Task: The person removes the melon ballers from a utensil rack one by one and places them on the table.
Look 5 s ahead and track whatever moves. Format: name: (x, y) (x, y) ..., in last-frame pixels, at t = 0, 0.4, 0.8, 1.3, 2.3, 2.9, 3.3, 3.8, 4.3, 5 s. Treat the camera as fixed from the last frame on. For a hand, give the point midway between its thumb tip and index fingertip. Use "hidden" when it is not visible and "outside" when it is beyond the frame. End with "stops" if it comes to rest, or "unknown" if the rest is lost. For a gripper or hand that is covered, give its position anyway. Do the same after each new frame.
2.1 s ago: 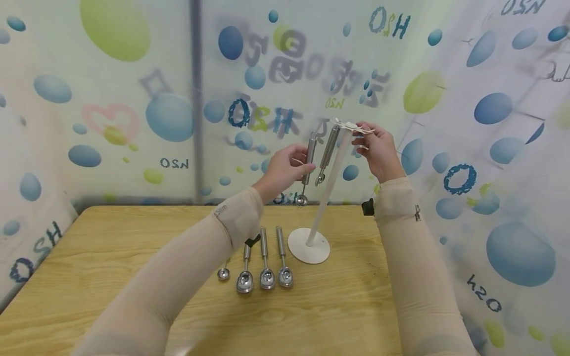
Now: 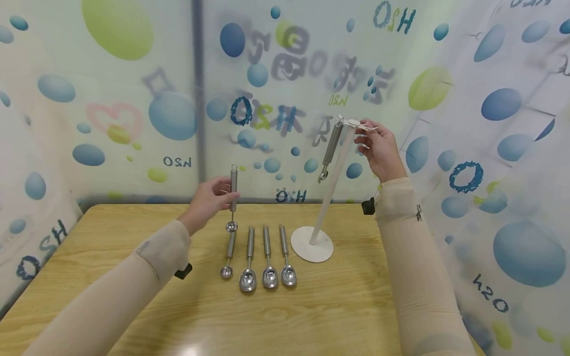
steel melon baller: (233, 197) (216, 210) (205, 223) (199, 236) (198, 243) (202, 247) (201, 249) (202, 254) stops
left hand: (233, 188) (217, 199) (211, 211) (207, 224) (208, 235) (208, 240) (208, 240) (208, 231) (222, 211) (251, 201)

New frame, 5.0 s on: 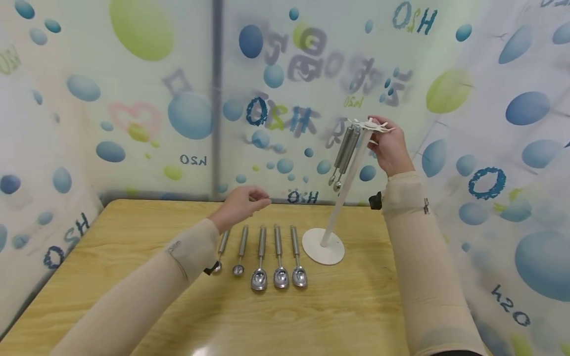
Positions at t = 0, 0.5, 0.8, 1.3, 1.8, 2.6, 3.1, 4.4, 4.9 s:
steel melon baller: (346, 157) (346, 157) (346, 157) (346, 157) (346, 157) (348, 158) (344, 161) (325, 166) (312, 169)
left hand: (265, 201) (287, 183) (302, 174) (325, 161) (337, 154) (348, 153) (346, 154) (327, 156) (314, 160)
right hand: (365, 117) (384, 121) (390, 121) (390, 122) (386, 124) (383, 126) (388, 124) (386, 126) (382, 125)

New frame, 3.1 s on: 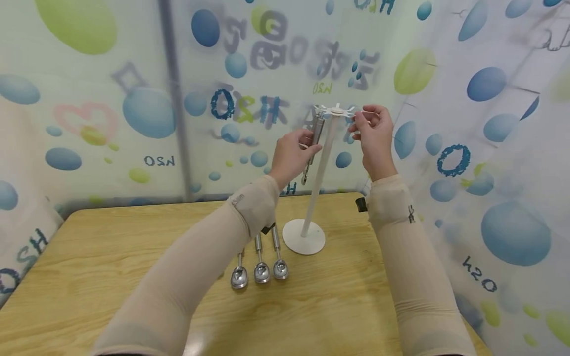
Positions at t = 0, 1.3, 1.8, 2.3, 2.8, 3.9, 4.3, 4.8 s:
steel melon baller: (313, 149) (294, 157) (281, 161) (262, 169) (247, 178) (229, 189) (216, 194) (198, 203)
left hand: (315, 142) (296, 146) (283, 151) (264, 161) (250, 170) (231, 182) (216, 186) (197, 193)
right hand: (354, 109) (353, 110) (349, 110) (342, 111) (339, 110) (332, 108) stops

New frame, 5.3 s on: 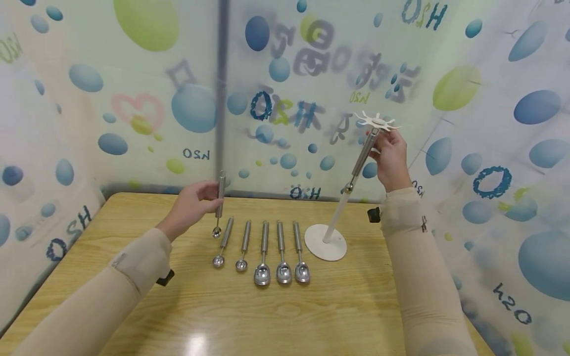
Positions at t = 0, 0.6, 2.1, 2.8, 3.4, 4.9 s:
steel melon baller: (219, 206) (208, 220) (208, 240) (207, 240) (206, 239) (219, 242)
left hand: (219, 194) (206, 207) (205, 231) (204, 232) (204, 230) (255, 183)
right hand: (369, 124) (369, 127) (388, 120) stops

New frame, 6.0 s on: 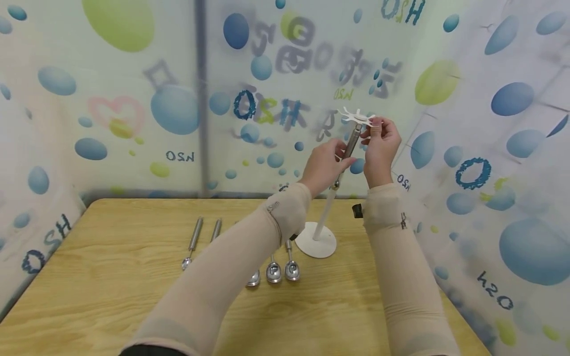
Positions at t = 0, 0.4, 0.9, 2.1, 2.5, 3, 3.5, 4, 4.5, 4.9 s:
steel melon baller: (347, 155) (348, 156) (330, 164) (274, 189) (258, 191) (238, 196) (218, 202) (185, 210) (171, 222) (166, 231)
left hand: (347, 156) (350, 155) (333, 159) (275, 181) (257, 182) (237, 186) (213, 190) (181, 195) (167, 208) (163, 217)

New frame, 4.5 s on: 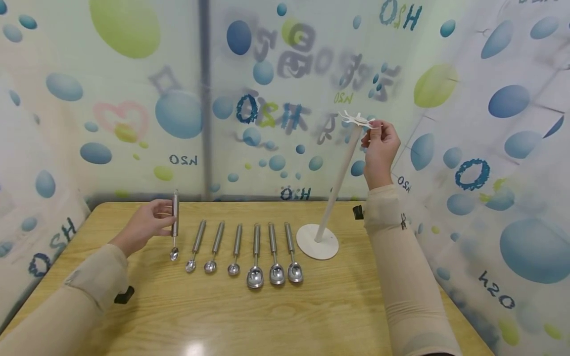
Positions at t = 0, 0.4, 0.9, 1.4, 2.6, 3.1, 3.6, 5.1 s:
steel melon baller: (175, 224) (170, 234) (170, 246) (169, 248) (174, 246) stops
left hand: (171, 210) (167, 219) (167, 234) (171, 238) stops

